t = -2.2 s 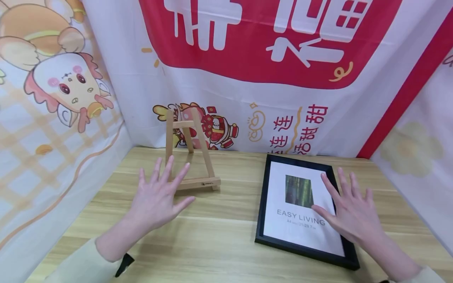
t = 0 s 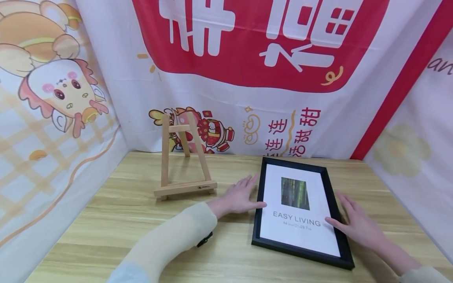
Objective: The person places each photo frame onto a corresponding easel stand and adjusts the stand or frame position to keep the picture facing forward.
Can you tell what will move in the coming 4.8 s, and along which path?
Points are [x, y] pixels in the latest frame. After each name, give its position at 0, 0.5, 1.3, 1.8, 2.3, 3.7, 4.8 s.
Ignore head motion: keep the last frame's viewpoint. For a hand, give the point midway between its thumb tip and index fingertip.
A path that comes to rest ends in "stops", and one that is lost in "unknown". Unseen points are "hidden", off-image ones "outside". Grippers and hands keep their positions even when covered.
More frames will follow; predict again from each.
black photo frame: [299, 209] [299, 209] [299, 210] [298, 203] [285, 186] [207, 147] [174, 128]
left hand: [258, 188] [259, 192] [258, 195] [256, 191] [240, 180] [162, 161] [129, 144]
right hand: [327, 204] [329, 209] [327, 211] [331, 204] [321, 185] [248, 145] [217, 130]

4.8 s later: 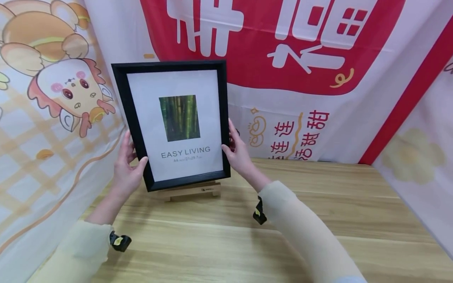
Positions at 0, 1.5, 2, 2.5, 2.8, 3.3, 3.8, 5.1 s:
black photo frame: [180, 129] [183, 134] [183, 135] [183, 135] [183, 135] [187, 136] [202, 137] [253, 138]
small wooden easel: [190, 189] [190, 189] [190, 189] [190, 189] [190, 191] [194, 192] [208, 194] [249, 197]
left hand: [135, 144] [142, 144] [144, 167] [149, 179] [150, 180] [154, 181] [169, 181] [212, 178]
right hand: [222, 131] [221, 137] [227, 158] [222, 170] [220, 171] [224, 172] [238, 174] [282, 182]

